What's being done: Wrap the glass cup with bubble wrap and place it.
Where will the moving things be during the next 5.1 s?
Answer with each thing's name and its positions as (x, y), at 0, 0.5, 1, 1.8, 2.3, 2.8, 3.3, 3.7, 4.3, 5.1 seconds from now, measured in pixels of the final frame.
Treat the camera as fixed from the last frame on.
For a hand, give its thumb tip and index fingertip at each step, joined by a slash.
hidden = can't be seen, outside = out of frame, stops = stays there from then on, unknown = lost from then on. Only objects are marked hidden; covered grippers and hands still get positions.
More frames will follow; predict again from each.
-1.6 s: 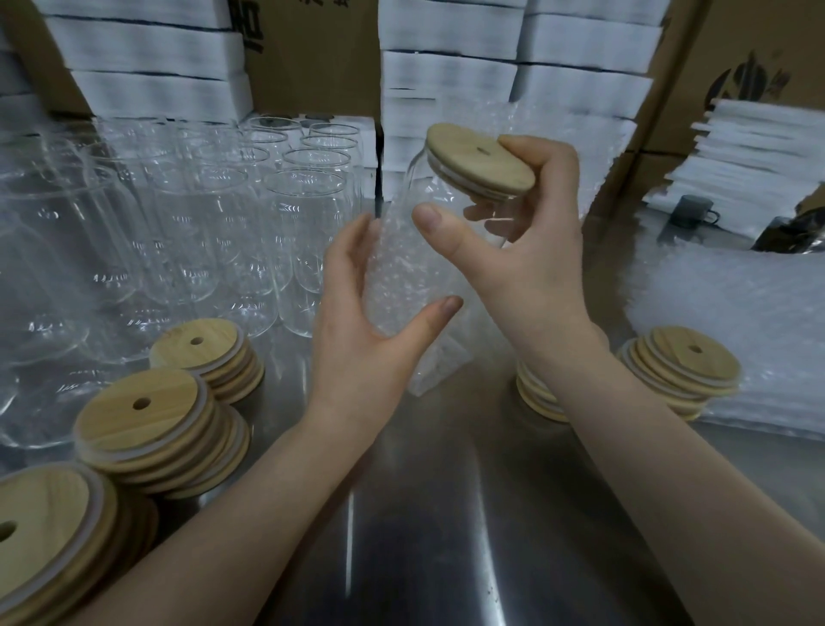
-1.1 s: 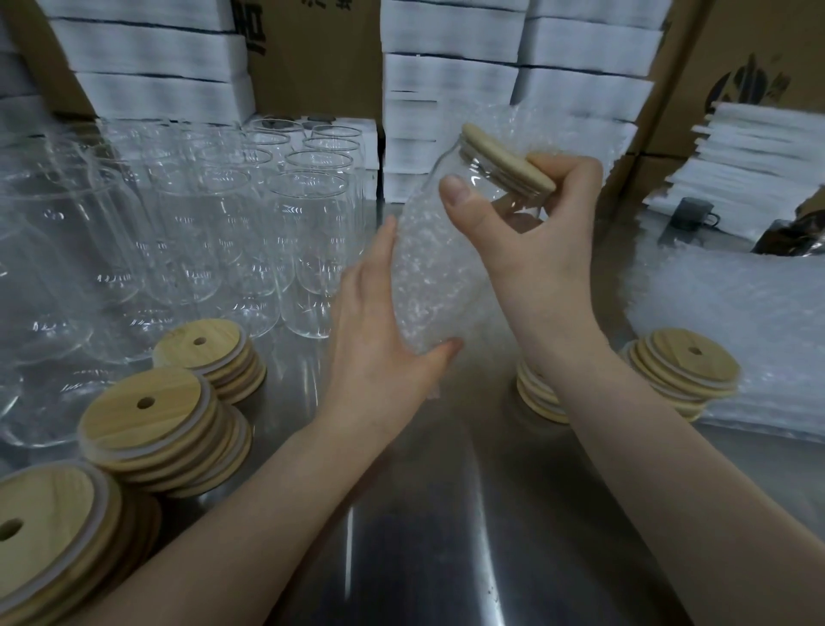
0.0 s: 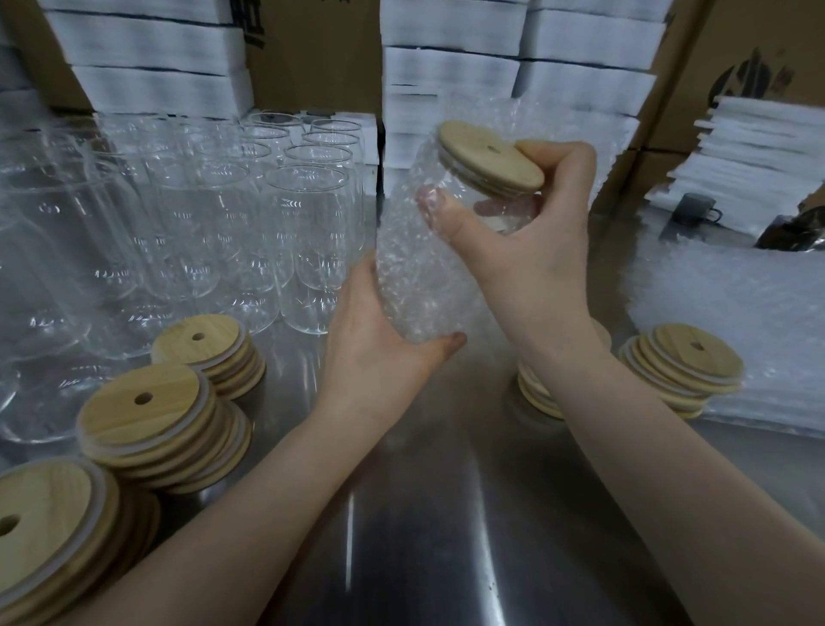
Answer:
glass cup with wooden lid: (451, 230) (436, 247) (427, 265) (427, 275) (423, 281) (418, 280) (419, 281) (431, 275) (456, 262) (548, 232)
bubble wrap bag: (432, 258) (423, 270) (423, 274) (427, 262) (423, 264) (419, 269) (418, 288) (432, 285) (451, 280) (543, 242)
left hand: (467, 336)/(403, 256) (469, 315)/(409, 252) (456, 327)/(388, 250) (429, 282)/(391, 235) (391, 221)/(388, 194) (345, 203)/(329, 195) (350, 238)/(365, 215) (405, 276)/(395, 209) (400, 296)/(413, 256) (411, 335)/(438, 319)
right hand: (422, 188)/(513, 154) (395, 222)/(484, 175) (468, 171)/(460, 179) (484, 227)/(479, 172) (466, 195)/(465, 179) (473, 207)/(465, 172) (481, 234)/(467, 224) (422, 178)/(443, 251) (423, 206)/(478, 194) (532, 184)/(601, 177)

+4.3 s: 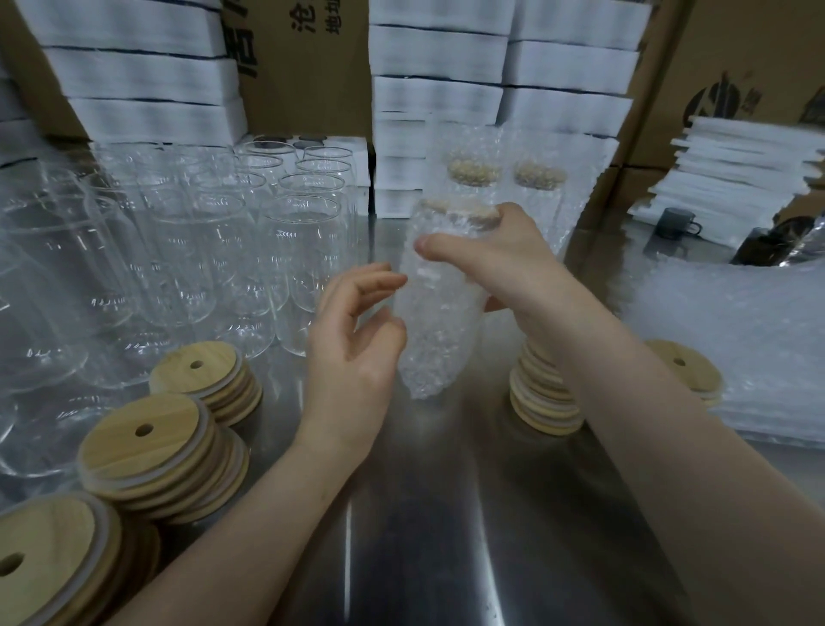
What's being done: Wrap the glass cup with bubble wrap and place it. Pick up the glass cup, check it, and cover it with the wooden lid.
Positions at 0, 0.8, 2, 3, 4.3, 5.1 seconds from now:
glass cup with wooden lid: (446, 287) (535, 253) stops
bubble wrap bag: (442, 303) (530, 262) (538, 258) stops
clear glass cup: (309, 265) (309, 265) (330, 258) (378, 273) (413, 275) (395, 275)
left hand: (394, 321)/(404, 282) (405, 356)/(431, 340) (368, 326)/(391, 318) (426, 330)/(349, 265) (369, 301)/(369, 265) (430, 308)/(363, 268)
right hand: (414, 233)/(466, 219) (518, 207)/(583, 198) (353, 255)/(371, 236) (388, 279)/(411, 218) (419, 266)/(424, 260) (435, 269)/(430, 247)

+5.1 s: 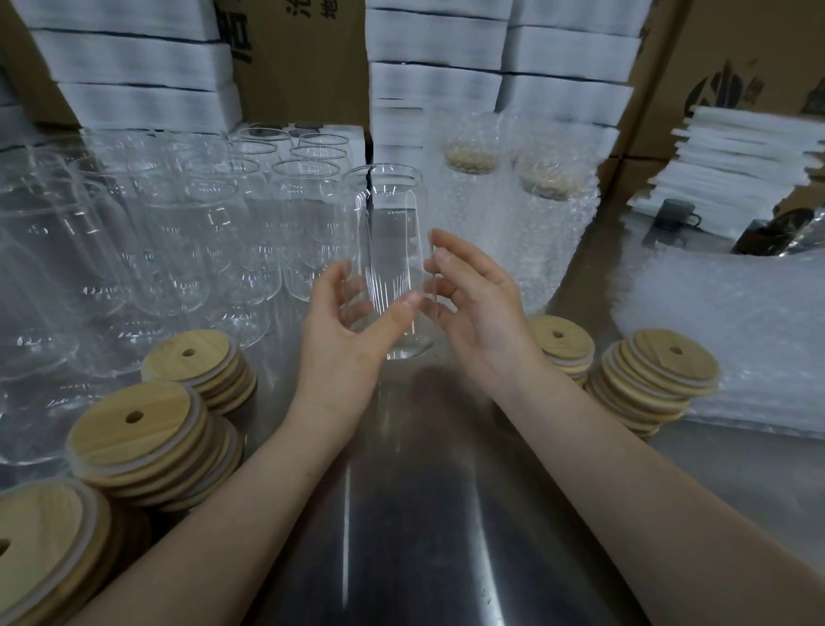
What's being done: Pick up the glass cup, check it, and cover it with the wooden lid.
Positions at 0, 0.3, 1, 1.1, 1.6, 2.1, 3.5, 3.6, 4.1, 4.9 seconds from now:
clear glass cup: (389, 261) (391, 255) (393, 251) (388, 254) (377, 260) (387, 257) (384, 270) (384, 273) (381, 282) (397, 274)
left hand: (426, 295)/(358, 256) (401, 292)/(373, 249) (387, 294)/(356, 245) (396, 293)/(350, 248) (401, 282)/(361, 258) (375, 271)/(348, 248) (392, 287)/(364, 257) (394, 288)/(367, 253) (443, 322)/(366, 258) (429, 326)/(367, 246)
right hand: (431, 257)/(426, 234) (429, 243)/(378, 266) (432, 247)/(426, 231) (426, 256)/(426, 233) (422, 263)/(415, 241) (423, 250)/(389, 266) (422, 257)/(387, 263) (422, 255)/(387, 266) (429, 271)/(395, 236) (444, 228)/(407, 226)

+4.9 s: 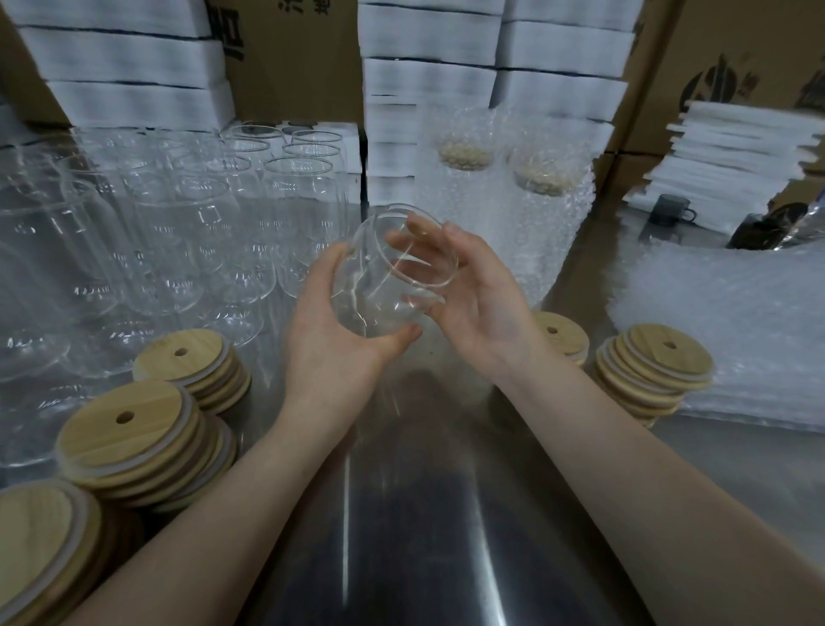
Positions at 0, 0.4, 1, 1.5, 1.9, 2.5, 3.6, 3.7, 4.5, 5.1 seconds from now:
clear glass cup: (391, 271) (392, 288) (374, 290) (365, 275) (371, 270) (388, 291) (358, 268) (348, 264) (344, 277) (354, 288)
left hand: (423, 323)/(360, 244) (416, 331)/(369, 246) (372, 330)/(346, 244) (390, 326)/(328, 241) (396, 329)/(333, 241) (392, 343)/(362, 246) (410, 297)/(323, 243) (408, 282)/(320, 248) (281, 249)/(383, 266) (303, 248)/(383, 286)
right hand: (437, 224)/(400, 223) (443, 224)/(419, 241) (398, 280)/(406, 253) (394, 300)/(380, 232) (428, 249)/(399, 220) (436, 238)/(442, 260) (439, 226)/(417, 215) (443, 232)/(415, 228) (357, 311)/(375, 221) (383, 258)/(401, 257)

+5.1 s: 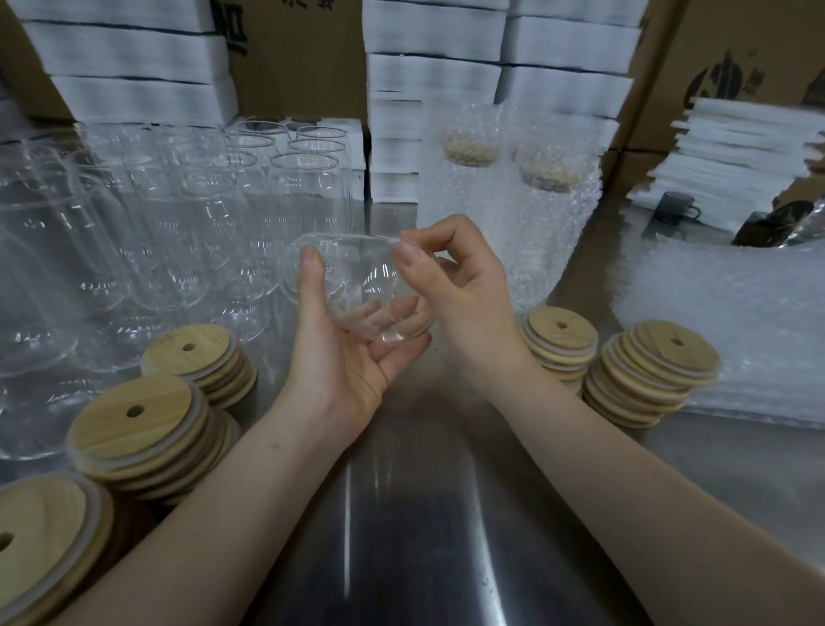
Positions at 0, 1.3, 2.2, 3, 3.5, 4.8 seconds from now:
clear glass cup: (361, 284) (364, 280) (363, 283) (368, 266) (365, 272) (334, 268)
round wooden lid: (562, 327) (562, 327) (562, 327) (562, 327) (562, 327) (438, 301)
left hand: (310, 244)/(389, 282) (303, 260)/(403, 261) (303, 252)/(395, 276) (413, 291)/(339, 243) (404, 292)/(332, 244) (387, 298)/(280, 237)
right hand: (391, 254)/(409, 252) (371, 292)/(403, 241) (437, 245)/(408, 247) (440, 315)/(415, 305) (472, 243)/(450, 246) (448, 265)/(423, 264)

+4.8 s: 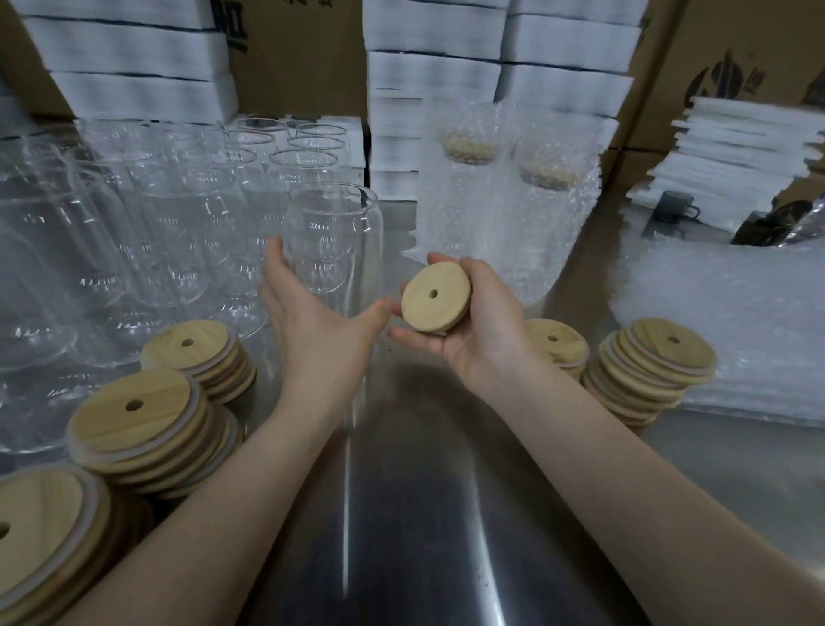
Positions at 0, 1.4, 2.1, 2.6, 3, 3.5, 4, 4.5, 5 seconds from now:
clear glass cup: (333, 265) (325, 259) (325, 259) (325, 259) (325, 259) (325, 259) (325, 259) (325, 262) (391, 263)
round wooden lid: (436, 297) (432, 279) (432, 269) (424, 284) (422, 291) (430, 294) (445, 286) (447, 294) (486, 242)
left hand: (386, 295)/(279, 233) (426, 325)/(399, 242) (429, 283)/(433, 257) (372, 261)/(420, 278) (372, 264)/(419, 273) (377, 274)/(423, 280) (352, 261)/(284, 206) (374, 290)/(289, 259) (393, 315)/(336, 235)
right hand: (447, 263)/(422, 262) (388, 308)/(402, 245) (453, 231)/(404, 227) (384, 303)/(409, 242) (430, 249)/(405, 241) (405, 270)/(419, 257) (442, 247)/(439, 260) (460, 251)/(429, 261) (493, 208)/(490, 176)

